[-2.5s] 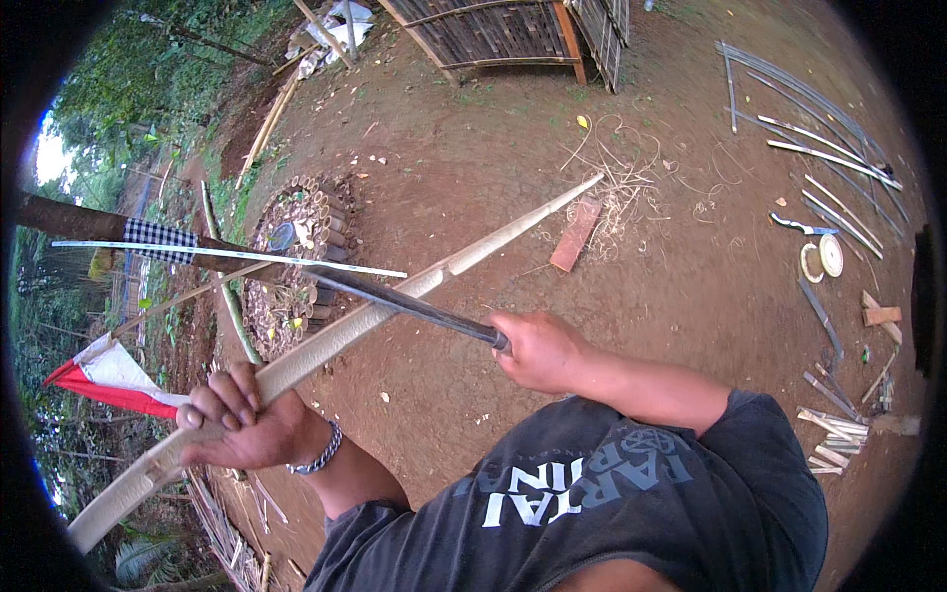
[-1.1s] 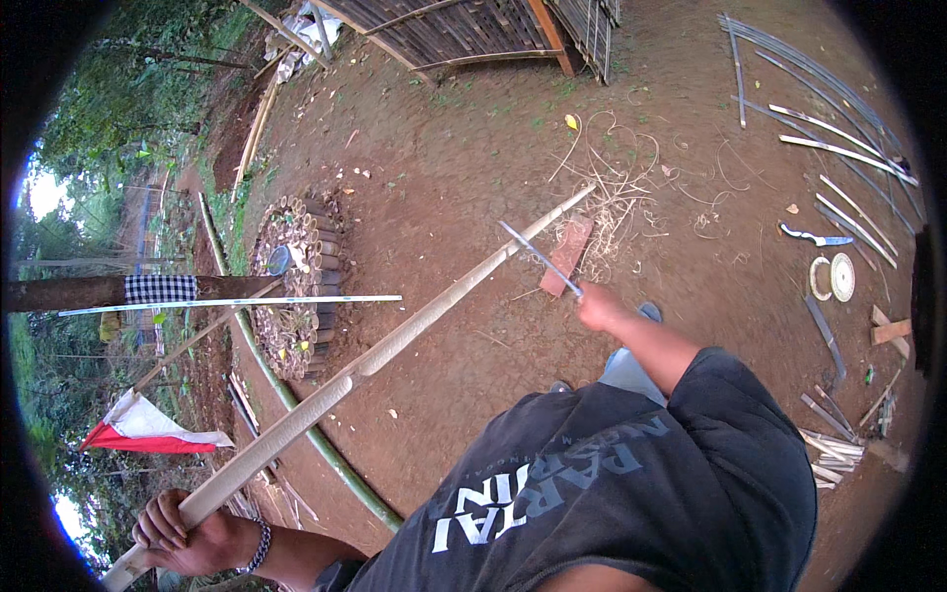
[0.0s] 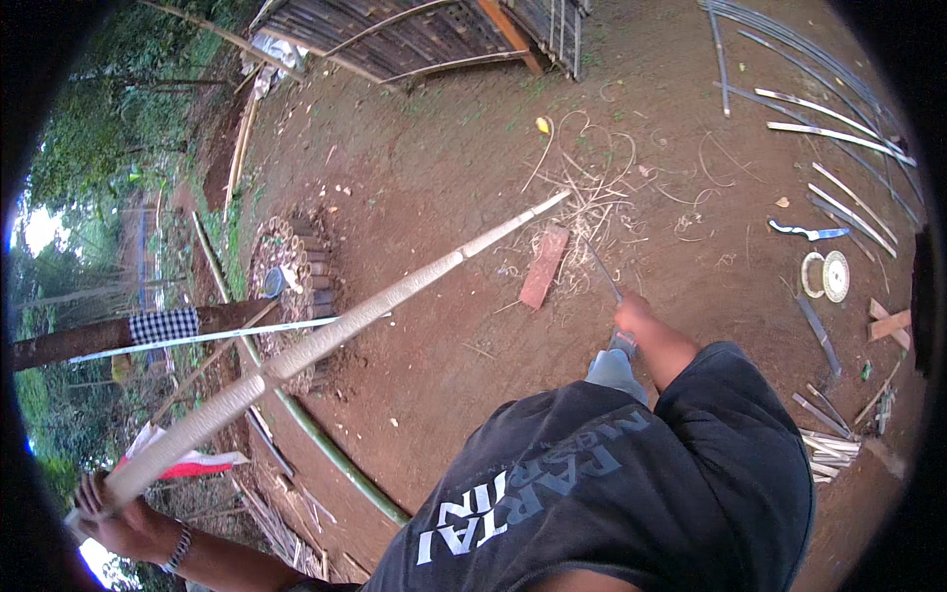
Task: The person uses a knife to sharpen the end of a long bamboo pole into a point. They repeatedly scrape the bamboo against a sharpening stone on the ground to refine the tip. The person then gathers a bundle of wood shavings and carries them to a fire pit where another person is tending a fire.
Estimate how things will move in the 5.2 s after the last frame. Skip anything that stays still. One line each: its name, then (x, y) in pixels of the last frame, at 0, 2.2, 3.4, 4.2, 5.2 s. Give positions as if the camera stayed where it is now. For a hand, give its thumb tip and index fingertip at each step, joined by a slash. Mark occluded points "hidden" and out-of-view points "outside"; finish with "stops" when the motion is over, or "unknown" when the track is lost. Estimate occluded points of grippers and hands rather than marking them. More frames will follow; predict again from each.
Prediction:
long knife with wooden handle: (607, 277) (781, 414) (875, 317) (868, 342) hidden
right hand: (621, 315)/(624, 309) (751, 424)/(756, 414) (860, 329)/(859, 344) (863, 343)/(868, 342) (711, 244)/(712, 240)

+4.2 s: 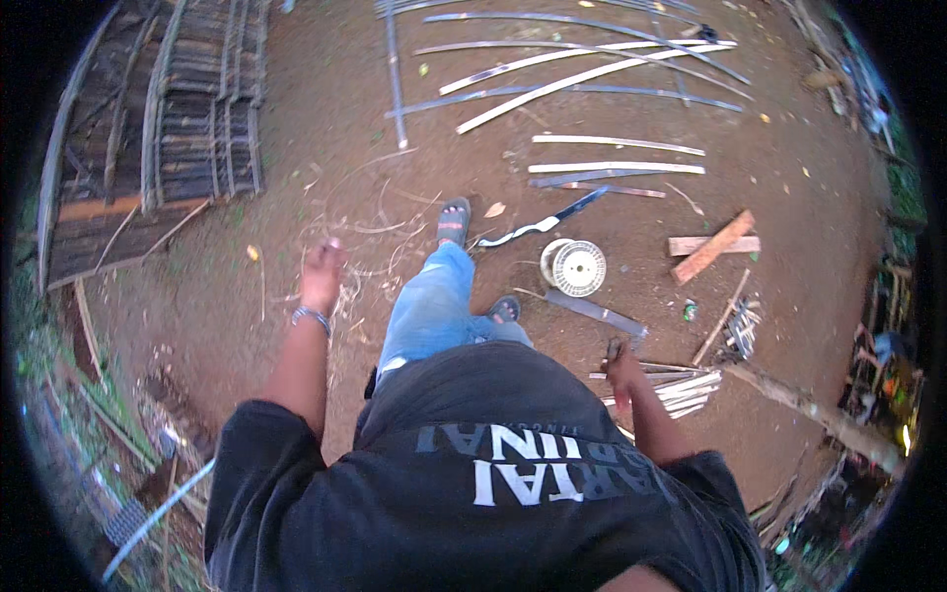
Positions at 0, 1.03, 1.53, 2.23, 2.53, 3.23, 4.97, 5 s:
long knife with wooden handle: (613, 355) hidden hidden (362, 310) (327, 352) (316, 333) (277, 392) (279, 393)
flat reddish-brown block: hidden (303, 373) (303, 373) (303, 373) (303, 373) (303, 373) (294, 396) (293, 396)
bundle of bamboo shavings: (363, 274) (363, 274) (363, 274) (363, 274) (280, 336) (294, 355) (298, 386) (298, 386)
left hand: (338, 248)/(340, 246) (384, 451)/(368, 442) (363, 456)/(354, 447) (377, 451)/(364, 442) (377, 452)/(365, 444) (362, 457)/(356, 449) (324, 393)/(306, 393) (325, 395)/(307, 394)
right hand: (600, 363)/(617, 351) (414, 305)/(415, 299) (336, 360)/(332, 347) (374, 343)/(373, 329) (347, 362)/(340, 352) (331, 352)/(328, 338) (278, 379)/(279, 381) (279, 379)/(280, 382)

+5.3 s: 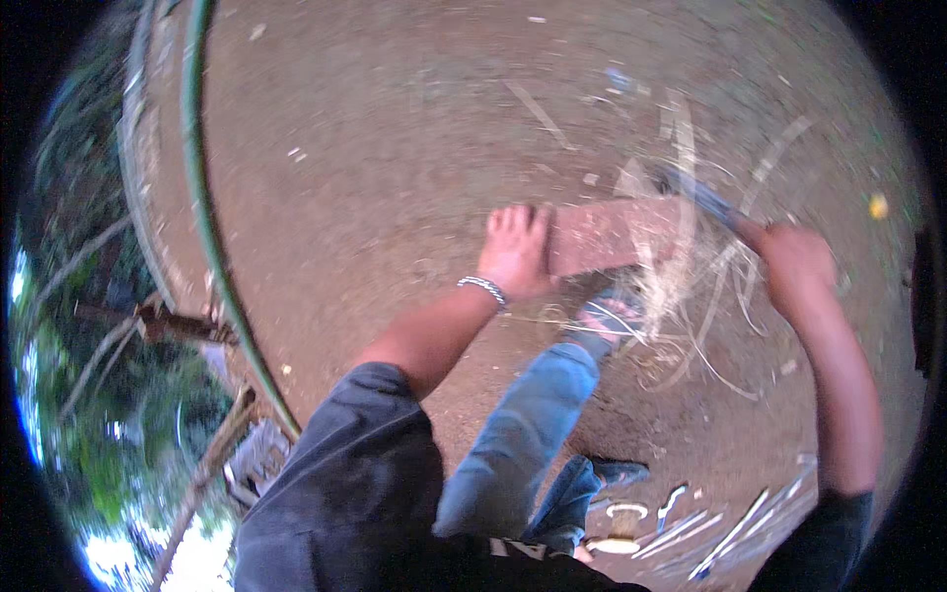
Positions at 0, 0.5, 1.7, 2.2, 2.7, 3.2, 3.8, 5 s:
long knife with wooden handle: (710, 203) (774, 344) (794, 327) (665, 297) (757, 285) (713, 400) (659, 442) (645, 490)
flat reddish-brown block: (599, 235) (488, 125) (502, 126) stops
bundle of bamboo shavings: (673, 266) (673, 266) (717, 292) (722, 297) (702, 312) (681, 358) (682, 369) (676, 388)
left hand: (550, 275)/(542, 208) (498, 199)/(440, 184) (661, 363)/(684, 313) (710, 197)/(715, 144) (645, 341)/(659, 264) (636, 339)/(665, 316) (643, 364)/(644, 350) (657, 395)/(657, 363)
right hand: (772, 258)/(745, 229) (783, 414)/(793, 373) (763, 377)/(789, 355) (662, 381)/(679, 342) (754, 371)/(765, 333) (693, 462)/(707, 436) (624, 479)/(648, 464) (620, 520)/(627, 509)

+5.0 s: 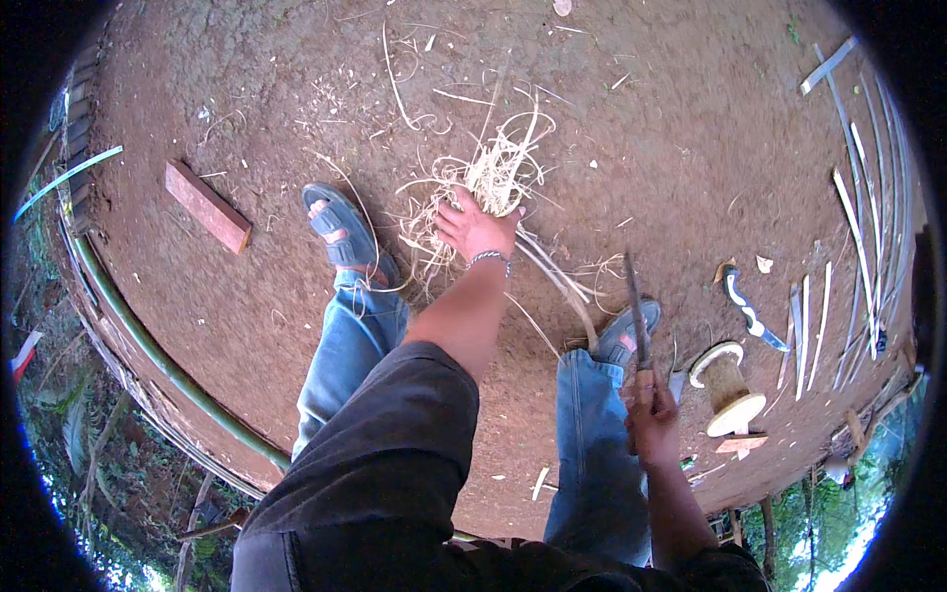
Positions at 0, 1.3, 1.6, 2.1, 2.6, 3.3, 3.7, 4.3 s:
long knife with wooden handle: (638, 326) (638, 296) (620, 293) (618, 290) (617, 290) (614, 286) (612, 286) (636, 293)
bundle of bamboo shavings: (485, 181) (316, 114) (348, 109) (362, 134) (359, 128) (342, 49) (351, 60) (230, 132)
left hand: (516, 213)/(450, 188) (339, 152)/(314, 152) (367, 146)/(322, 138) (416, 155)/(348, 170) (395, 163)/(355, 163) (398, 60)/(330, 92) (381, 94)/(339, 92) (283, 132)/(268, 128)
right hand: (634, 395)/(644, 370) (626, 372)/(649, 336) (611, 370)/(633, 335) (608, 367)/(632, 334) (606, 366)/(629, 334) (600, 368)/(625, 334) (593, 368)/(620, 333) (626, 367)/(649, 333)

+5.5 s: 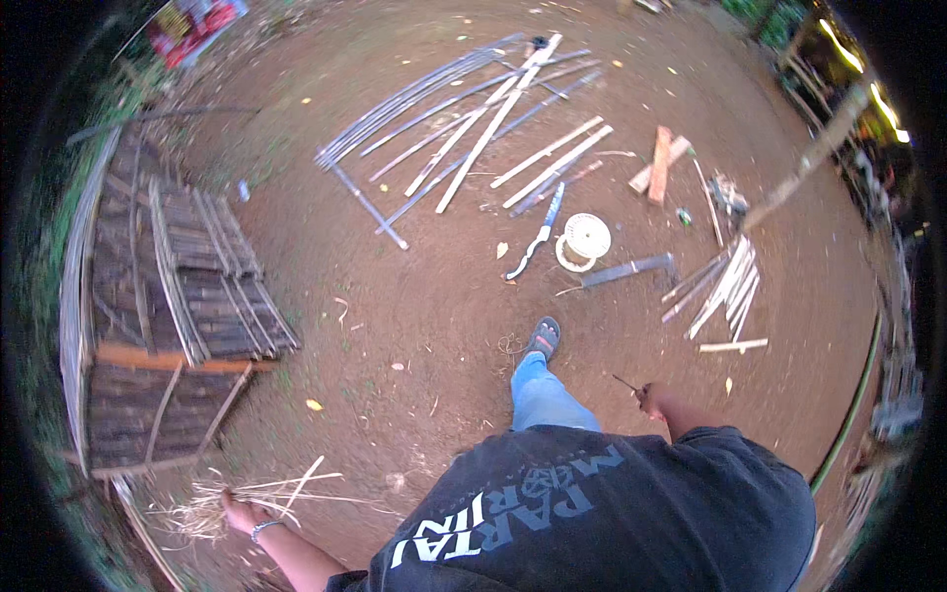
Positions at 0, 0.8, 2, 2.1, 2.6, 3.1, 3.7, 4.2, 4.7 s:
long knife with wooden handle: (629, 386) (607, 223) (597, 214) (597, 214) hidden hidden hidden hidden hidden
bundle of bamboo shavings: (204, 512) (230, 220) (386, 56) (401, 44) (495, 51) (475, 19) outside (660, 4) (703, 2)
left hand: (223, 489)/(228, 487) (305, 208)/(305, 210) (420, 38)/(419, 38) (437, 29)/(433, 28) (536, 26)/(531, 22) (524, 3)/(519, 0) outside outside outside
right hand: (634, 399)/(642, 401) (600, 266)/(601, 256) (615, 255)/(620, 259) (623, 260)/(626, 260) (704, 153)/(708, 157) (717, 132)/(722, 137) (706, 33)/(709, 34) outside outside

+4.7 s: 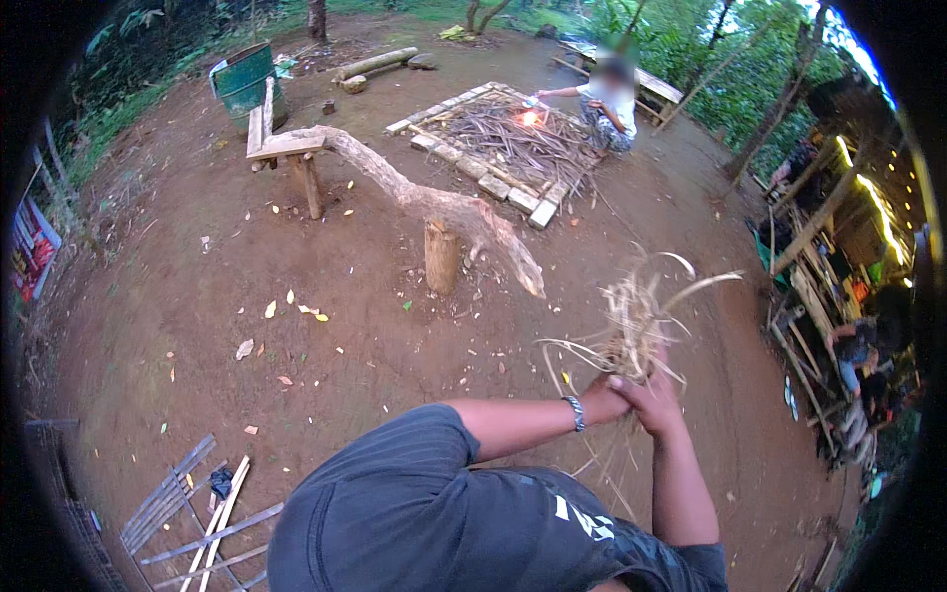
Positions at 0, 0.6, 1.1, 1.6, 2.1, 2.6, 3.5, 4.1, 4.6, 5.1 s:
bundle of bamboo shavings: (632, 329) (600, 218) (627, 259) (571, 180) (549, 116) (533, 117) (533, 117) hidden hidden hidden
left hand: (641, 391)/(648, 370) (650, 219)/(637, 207) (516, 234)/(515, 239) (535, 284)/(535, 294) (566, 249)/(570, 258) (564, 256)/(568, 264) (588, 421)/(585, 422) (643, 443)/(650, 440) (400, 538)/(371, 531) outside
right hand: (612, 383)/(639, 334) (635, 207)/(636, 186) (650, 235)/(649, 217) (591, 153)/(592, 140) (560, 107)/(568, 94) (601, 207)/(591, 199) (532, 270)/(513, 267) (508, 272)/(509, 267) (453, 523)/(413, 562) (351, 329)/(351, 321)

